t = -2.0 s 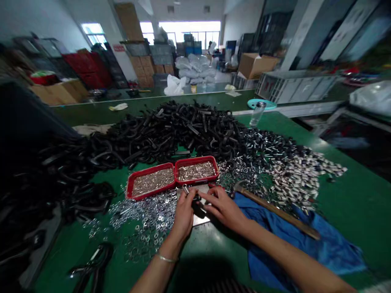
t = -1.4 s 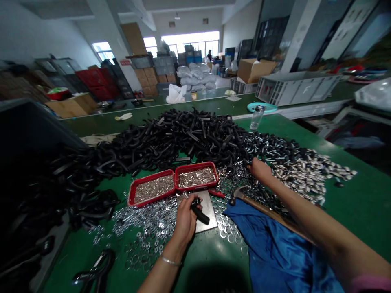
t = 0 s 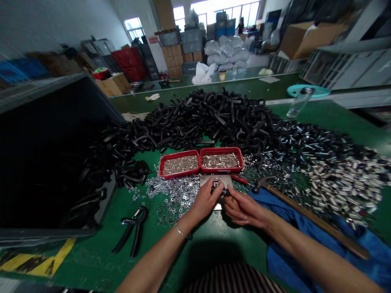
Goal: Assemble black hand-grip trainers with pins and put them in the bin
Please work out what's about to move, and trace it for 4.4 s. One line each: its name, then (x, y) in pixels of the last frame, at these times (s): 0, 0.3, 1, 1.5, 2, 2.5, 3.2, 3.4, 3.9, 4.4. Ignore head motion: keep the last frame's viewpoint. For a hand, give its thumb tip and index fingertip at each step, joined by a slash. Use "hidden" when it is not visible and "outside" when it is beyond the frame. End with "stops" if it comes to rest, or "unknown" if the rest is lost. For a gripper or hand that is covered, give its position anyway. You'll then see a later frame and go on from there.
wooden-handled hammer: (303, 212) (303, 212) (303, 212) (303, 212) (303, 212) (304, 213) (271, 204) (268, 204) (256, 196) (266, 202)
left hand: (223, 186)/(223, 188) (220, 186)/(220, 189) (219, 179)/(220, 179) (216, 180)/(218, 181) (228, 191)/(225, 189) (213, 161)/(214, 163) (217, 184)/(217, 186) (218, 183)/(218, 186) (223, 204)/(222, 178) (220, 196)/(212, 178)
right hand: (229, 188)/(230, 210) (223, 196)/(226, 206) (223, 186)/(222, 199) (219, 193)/(222, 191) (232, 198)/(228, 198) (283, 201)/(281, 195) (260, 195)/(259, 196) (255, 197)/(256, 199) (250, 199)/(246, 192) (246, 187)/(241, 181)

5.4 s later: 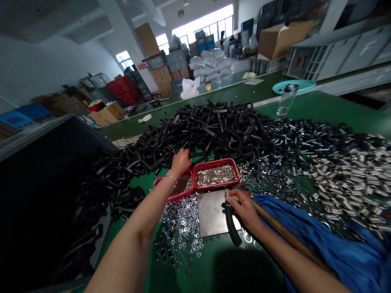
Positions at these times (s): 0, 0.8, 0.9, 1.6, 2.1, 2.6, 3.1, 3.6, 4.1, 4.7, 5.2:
wooden-handled hammer: (278, 227) (278, 227) (278, 227) (278, 227) (278, 227) (278, 227) (278, 227) (278, 227) (296, 218) hidden hidden
black T-shaped grip handle: (231, 223) (228, 230) (228, 230) (228, 232) (225, 242) (218, 226) stops
black hooked grip handle: hidden (203, 236) (203, 234) (198, 238) (202, 235) (187, 230) stops
left hand: (189, 158)/(189, 155) (210, 202)/(214, 206) (210, 202)/(214, 206) (209, 207)/(213, 203) (216, 217)/(216, 213) (212, 193)/(209, 191) (205, 174)/(205, 174) (205, 174)/(207, 174) (206, 176)/(206, 177) (206, 174)/(208, 174) (204, 180)/(206, 178)
right hand: (228, 197)/(229, 199) (221, 204)/(225, 205) (221, 204)/(225, 205) (220, 208)/(223, 208) (217, 218)/(221, 228) (228, 177)/(229, 178) (214, 173)/(216, 173) (215, 172)/(215, 172) (271, 200)/(264, 187) (218, 179)/(218, 179) (217, 177)/(218, 176)

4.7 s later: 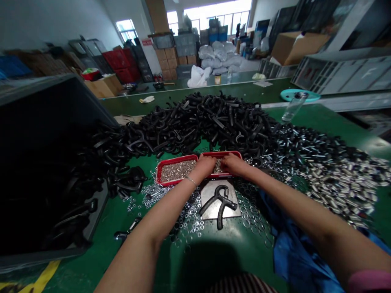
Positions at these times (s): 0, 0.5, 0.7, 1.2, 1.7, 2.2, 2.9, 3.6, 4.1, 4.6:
wooden-handled hammer: hidden hidden hidden (285, 203) (285, 203) (285, 203) (292, 209) (269, 207) (251, 215) (309, 203)
black T-shaped grip handle: (222, 210) (222, 210) (222, 210) (222, 210) (222, 210) (221, 211) (224, 207) (221, 204) (215, 204) (216, 212)
black hooked grip handle: (211, 200) (211, 200) (211, 200) (211, 200) (211, 200) (220, 192) (219, 195) (219, 193) (224, 203) (229, 214)
left hand: (213, 163)/(214, 163) (214, 167)/(215, 166) (219, 193)/(218, 195) (220, 196)/(219, 198) (222, 195)/(221, 198) (223, 195)/(224, 197) (225, 211)/(227, 201) (221, 205)/(223, 196) (218, 205)/(212, 181) (211, 197)/(209, 187)
right hand: (224, 169)/(223, 169) (223, 168)/(224, 167) (222, 167)/(222, 167) (237, 198)/(237, 201) (233, 186)/(233, 190) (229, 184)/(230, 188) (270, 189)/(273, 187) (256, 202)/(248, 191) (241, 209)/(231, 200) (279, 179)/(276, 177)

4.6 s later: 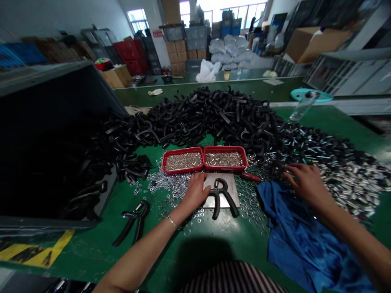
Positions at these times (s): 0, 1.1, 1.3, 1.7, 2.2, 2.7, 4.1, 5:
wooden-handled hammer: (309, 195) (302, 198) (302, 198) (302, 198) (302, 198) (302, 198) (308, 198) (239, 200)
left hand: (213, 186)/(212, 177) (176, 159)/(176, 160) (177, 159)/(178, 160) (177, 157)/(179, 157) (217, 187)/(216, 188) (218, 192)/(222, 190) (184, 154)/(185, 155) (206, 178)/(207, 179)
right hand: (281, 173)/(278, 172) (206, 162)/(207, 164) (189, 160)/(191, 161) (189, 157)/(188, 157) (220, 165)/(221, 167) (237, 192)/(237, 193) (280, 179)/(285, 184) (239, 196)/(244, 205)

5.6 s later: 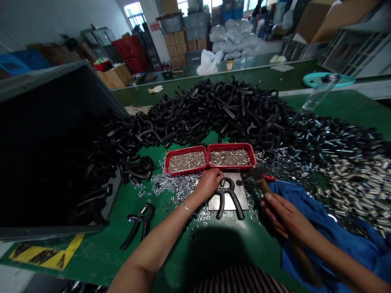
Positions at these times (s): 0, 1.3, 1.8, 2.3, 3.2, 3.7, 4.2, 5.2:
wooden-handled hammer: (278, 212) (256, 191) (290, 197) (328, 204) (339, 214) (345, 221) stops
black T-shaped grip handle: (222, 200) (222, 202) (178, 209) (146, 223) stops
black hooked grip handle: (236, 201) (235, 202) (190, 210) (160, 219) (157, 224) stops
metal tension spring: hidden hidden hidden hidden (267, 166) (243, 189) (246, 193) (240, 192)
left hand: (222, 176)/(223, 177) (225, 196)/(223, 193) (180, 211)/(178, 208) (161, 207)/(165, 201) (191, 184)/(190, 184) (242, 187)/(240, 186) (243, 195)/(246, 194) (194, 184)/(195, 175)
right hand: (265, 195)/(262, 204) (244, 189)/(249, 197) unknown

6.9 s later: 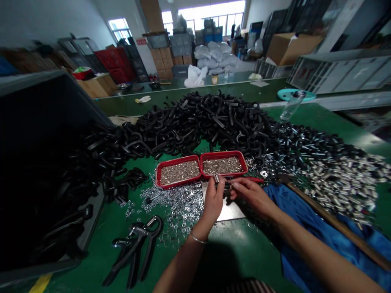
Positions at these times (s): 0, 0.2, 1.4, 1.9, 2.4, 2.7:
metal tension spring: (217, 179) (218, 180) (207, 175) (220, 180) (218, 180) (222, 184)
left hand: (223, 180)/(225, 180) (223, 182)/(225, 183) (214, 176)/(217, 178) (227, 182)/(228, 184) (224, 181)/(223, 182) (228, 185)/(227, 187)
right hand: (236, 184)/(232, 182) (232, 188)/(229, 189) (274, 169)/(272, 164) (240, 196)/(240, 191) (232, 187)/(233, 191) (235, 185)/(232, 205)

